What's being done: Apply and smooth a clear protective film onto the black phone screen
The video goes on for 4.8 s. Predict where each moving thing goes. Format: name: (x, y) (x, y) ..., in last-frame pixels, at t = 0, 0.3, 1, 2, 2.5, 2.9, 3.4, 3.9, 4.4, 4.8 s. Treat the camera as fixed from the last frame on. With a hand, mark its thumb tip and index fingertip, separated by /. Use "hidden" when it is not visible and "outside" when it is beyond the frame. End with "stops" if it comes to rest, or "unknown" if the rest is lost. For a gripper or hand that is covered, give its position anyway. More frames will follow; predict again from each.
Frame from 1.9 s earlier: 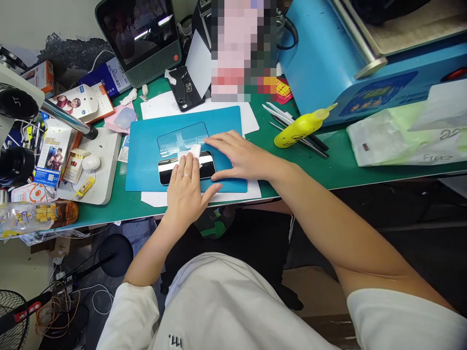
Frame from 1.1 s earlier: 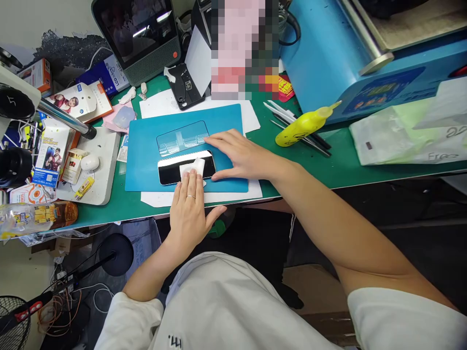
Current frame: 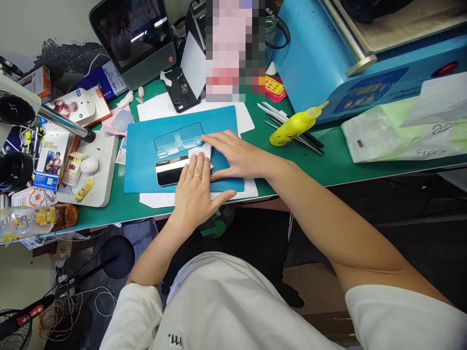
white cleaning wipe: (200, 153) (202, 160) (207, 162) (187, 153) (164, 158) (161, 169) (162, 172) (161, 161) (163, 175) (169, 160)
left hand: (235, 190)/(208, 158) (236, 201)/(209, 167) (246, 206)/(213, 168) (211, 183)/(192, 155) (181, 188)/(168, 162) (177, 202)/(165, 173) (181, 202)/(167, 175) (184, 189)/(168, 164) (188, 207)/(170, 178) (194, 191)/(174, 163)
right hand: (206, 180)/(196, 140) (207, 181)/(195, 140) (221, 169)/(196, 141) (213, 177)/(195, 141) (208, 184)/(194, 140) stops

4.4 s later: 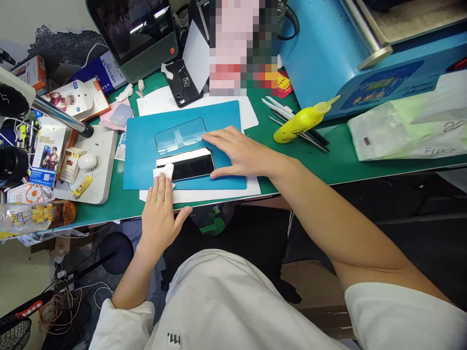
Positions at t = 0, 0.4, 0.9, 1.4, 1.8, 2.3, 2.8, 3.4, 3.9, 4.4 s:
white cleaning wipe: (163, 172) (169, 156) (171, 159) (175, 162) (179, 153) (179, 162) (182, 161) (190, 150) (190, 169) (196, 148)
left hand: (188, 205)/(170, 175) (194, 188)/(174, 159) (198, 193)/(178, 162) (204, 203)/(182, 167) (210, 188)/(187, 156) (212, 204)/(187, 168) (214, 199)/(190, 165) (199, 177)/(196, 156) (198, 198)/(197, 175) (215, 174)/(203, 153)

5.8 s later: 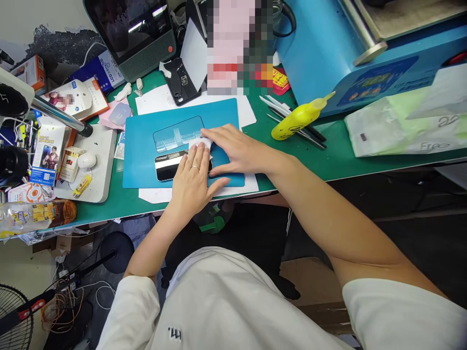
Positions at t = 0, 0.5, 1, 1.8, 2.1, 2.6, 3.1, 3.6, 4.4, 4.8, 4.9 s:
white cleaning wipe: (200, 144) (202, 163) (206, 153) (160, 156) (159, 167) (168, 172) (199, 161) (181, 164) (194, 161) (170, 163) (167, 164)
left hand: (228, 178)/(208, 149) (225, 205)/(207, 171) (230, 188)/(212, 156) (177, 183)/(164, 161) (179, 194)/(165, 171) (190, 201)/(173, 174) (228, 197)/(205, 167) (202, 195)/(187, 169) (209, 192)/(200, 166) (181, 191)/(177, 165) (179, 191)/(175, 168)
right hand: (207, 175)/(194, 132) (208, 179)/(195, 133) (221, 164)/(197, 132) (216, 168)/(195, 134) (214, 170)/(195, 134) (220, 165)/(195, 135) stops

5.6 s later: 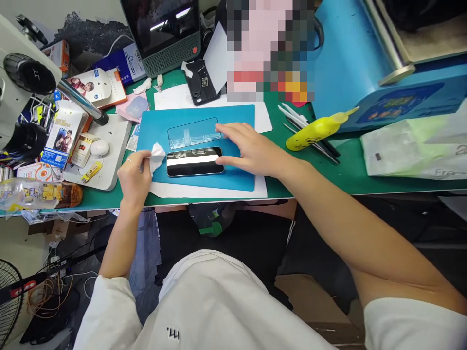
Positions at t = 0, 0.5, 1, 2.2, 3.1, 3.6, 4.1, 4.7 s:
clear screen protector with black border: (194, 133) (193, 135) (193, 136) (198, 140) (195, 157) stops
left hand: (146, 158)/(153, 155) (158, 150)/(155, 159) (157, 149)/(157, 155) (218, 180)/(202, 139) (178, 172)/(181, 146) (179, 173)/(178, 148) stops
right hand: (215, 158)/(208, 126) (196, 148)/(186, 121) (195, 149)/(187, 127) (212, 177)/(194, 113) (221, 173)/(211, 142) (219, 173)/(211, 145) stops

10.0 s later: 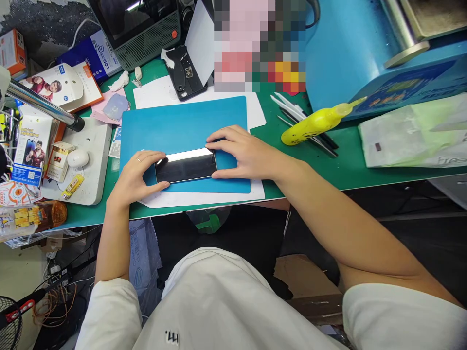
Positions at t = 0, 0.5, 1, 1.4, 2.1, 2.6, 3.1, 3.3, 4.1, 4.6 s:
white cleaning wipe: hidden hidden hidden hidden (137, 159) (211, 155) (204, 158) (188, 160) (159, 168) (146, 171)
left hand: (170, 182)/(168, 158) (171, 185)/(168, 156) (170, 183)/(168, 156) (167, 179)/(165, 156) (134, 168)/(139, 166) (204, 163)/(208, 169) (202, 167)/(203, 170) (189, 167)/(190, 169) (157, 173)/(163, 176) (144, 174)/(148, 175)
right hand: (210, 177)/(199, 150) (211, 176)/(200, 150) (213, 187)/(198, 146) (215, 184)/(198, 145) (224, 171)/(198, 145) (227, 166)/(198, 146) (225, 166)/(197, 146) (226, 164)/(197, 146) (225, 167)/(198, 146) (225, 170)/(199, 146)

